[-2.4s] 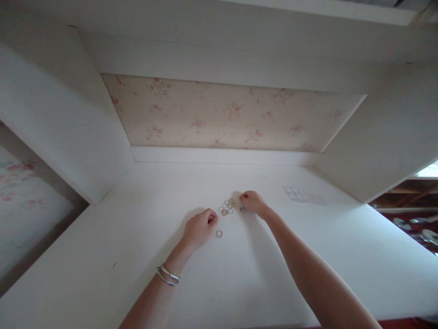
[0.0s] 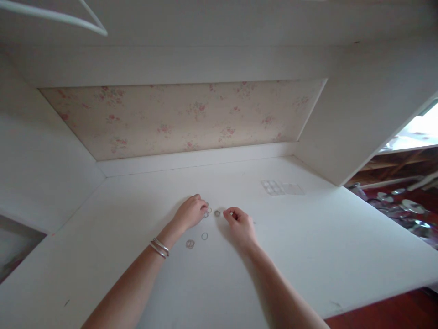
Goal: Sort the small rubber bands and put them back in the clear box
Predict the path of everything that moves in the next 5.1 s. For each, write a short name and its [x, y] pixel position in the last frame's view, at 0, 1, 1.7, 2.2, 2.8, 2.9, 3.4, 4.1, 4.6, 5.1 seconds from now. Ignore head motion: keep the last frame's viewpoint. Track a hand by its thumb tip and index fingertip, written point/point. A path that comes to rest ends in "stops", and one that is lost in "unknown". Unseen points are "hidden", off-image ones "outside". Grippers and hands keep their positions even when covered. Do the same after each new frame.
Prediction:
purple rubber band: [205, 236] [202, 227] [201, 222] [201, 222] [201, 222] [201, 222] [202, 223] [199, 246] stops
pink rubber band: [207, 209] [188, 243] [188, 243] [190, 244] stops
left hand: [207, 207]/[208, 211] [184, 243]/[189, 244] [183, 247]/[187, 240] [186, 247]/[192, 243] [187, 249]/[191, 249] [187, 248]/[191, 250] [187, 248]/[193, 248] [182, 241]/[187, 242] [182, 241]/[187, 243] [184, 229]/[188, 228]
right hand: [226, 212]/[224, 216] [207, 236]/[204, 241] [202, 244]/[199, 249] [195, 246]/[197, 252] [196, 245]/[198, 253] [196, 245]/[198, 253] [206, 230]/[202, 227] [218, 224]/[214, 225] [219, 219]/[217, 217] [220, 220]/[218, 217]

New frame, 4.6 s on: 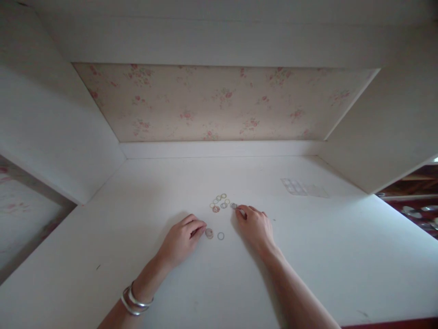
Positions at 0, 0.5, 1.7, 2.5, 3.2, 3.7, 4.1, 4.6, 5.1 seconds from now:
purple rubber band: [234, 206] [234, 206] [235, 206] [235, 205] [234, 205] [235, 205] [240, 206] [220, 232] [220, 232]
left hand: [204, 227]/[208, 230] [205, 217]/[209, 217] [217, 230]/[221, 230] [220, 237]/[222, 241] [221, 234]/[221, 240] [216, 228]/[217, 229] [201, 217]/[204, 218] stops
right hand: [240, 212]/[237, 209] [240, 212]/[237, 209] [239, 212]/[236, 211] [241, 212]/[237, 209] [238, 209]/[236, 204] [239, 210]/[237, 206] [244, 208]/[242, 207] [224, 233]/[221, 232] [225, 233]/[221, 233]

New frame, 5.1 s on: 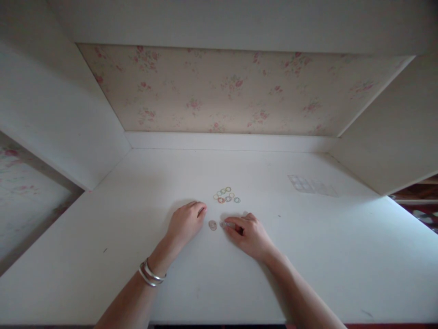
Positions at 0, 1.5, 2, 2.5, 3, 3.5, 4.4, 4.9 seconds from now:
pink rubber band: hidden hidden hidden [229, 198] [227, 198] [218, 212] [212, 223] [212, 223]
right hand: [229, 226]/[225, 226] [227, 228]/[225, 227] [228, 227]/[225, 225] [237, 212]/[235, 214] [232, 201]/[230, 203] [226, 213]/[220, 214] [243, 199]/[239, 199] [228, 204]/[226, 204]

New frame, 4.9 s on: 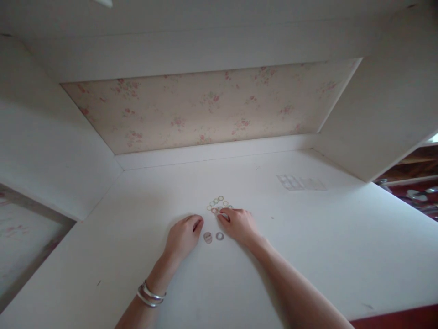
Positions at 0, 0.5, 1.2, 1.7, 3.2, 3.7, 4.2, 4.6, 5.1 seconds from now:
yellow rubber band: [215, 211] [214, 209] [228, 233] stops
yellow rubber band: hidden hidden [226, 203] [226, 203] [226, 203] [226, 203] [226, 202] [229, 198] [228, 232]
left hand: [200, 222]/[203, 224] [200, 222]/[203, 223] [200, 222]/[202, 224] [209, 210]/[211, 211] [216, 224]/[219, 225] [190, 219]/[194, 219] [190, 219]/[194, 218] stops
right hand: [220, 214]/[220, 214] [220, 212]/[216, 211] [234, 238]/[227, 237] [247, 216]/[243, 220] [244, 221]/[241, 224] [240, 205]/[239, 208] [228, 203]/[227, 204] [231, 198]/[229, 201] [231, 230]/[230, 235]

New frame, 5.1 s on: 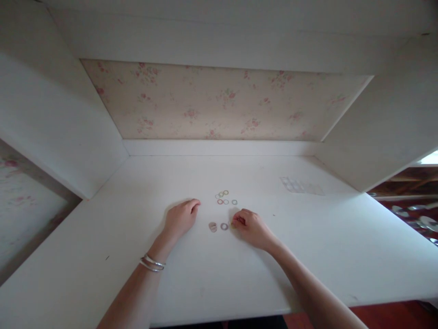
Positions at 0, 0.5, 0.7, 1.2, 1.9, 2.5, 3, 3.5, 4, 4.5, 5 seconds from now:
green rubber band: [217, 196] [217, 196] [217, 196] [217, 196] [218, 195] [217, 195] [203, 209] [202, 229] stops
left hand: [197, 206]/[201, 205] [198, 205]/[200, 205] [198, 205]/[200, 204] [214, 196]/[216, 194] [218, 197]/[219, 198] [218, 198]/[218, 201] [203, 209]/[204, 213] [202, 230]/[202, 235] [196, 219]/[196, 222] stops
right hand: [236, 221]/[235, 226] [238, 221]/[237, 226] [238, 221]/[237, 226] [245, 206]/[241, 209] [244, 207]/[240, 209] [244, 208]/[240, 210] [244, 208]/[241, 210] [242, 207]/[239, 207] stops

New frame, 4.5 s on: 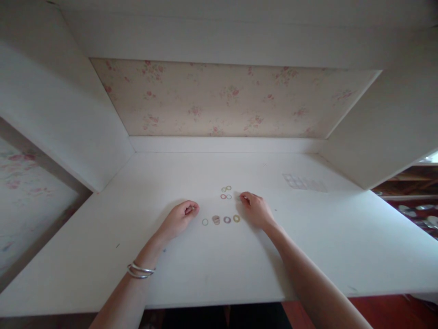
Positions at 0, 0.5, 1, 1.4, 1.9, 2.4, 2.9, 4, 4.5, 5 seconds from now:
green rubber band: [237, 196] [237, 198] [211, 230] [204, 222] [205, 222] [205, 222] [205, 222] hidden hidden hidden
green rubber band: [224, 189] [224, 189] [224, 189] [224, 189] [224, 189] [224, 189] [223, 188] [206, 221] stops
left hand: [199, 209]/[198, 211] [200, 209]/[200, 212] [200, 210]/[200, 212] [200, 210]/[200, 212] [200, 207]/[200, 209] [220, 192]/[222, 195] [222, 191]/[222, 193] [205, 221]/[206, 225] [206, 225]/[207, 223] [207, 224]/[208, 227]
right hand: [243, 199]/[239, 199] [243, 201]/[238, 201] [223, 242]/[212, 232] [211, 231]/[204, 226] [245, 222]/[240, 222] [259, 203]/[255, 205] [259, 203]/[255, 205] [258, 205]/[254, 207] stops

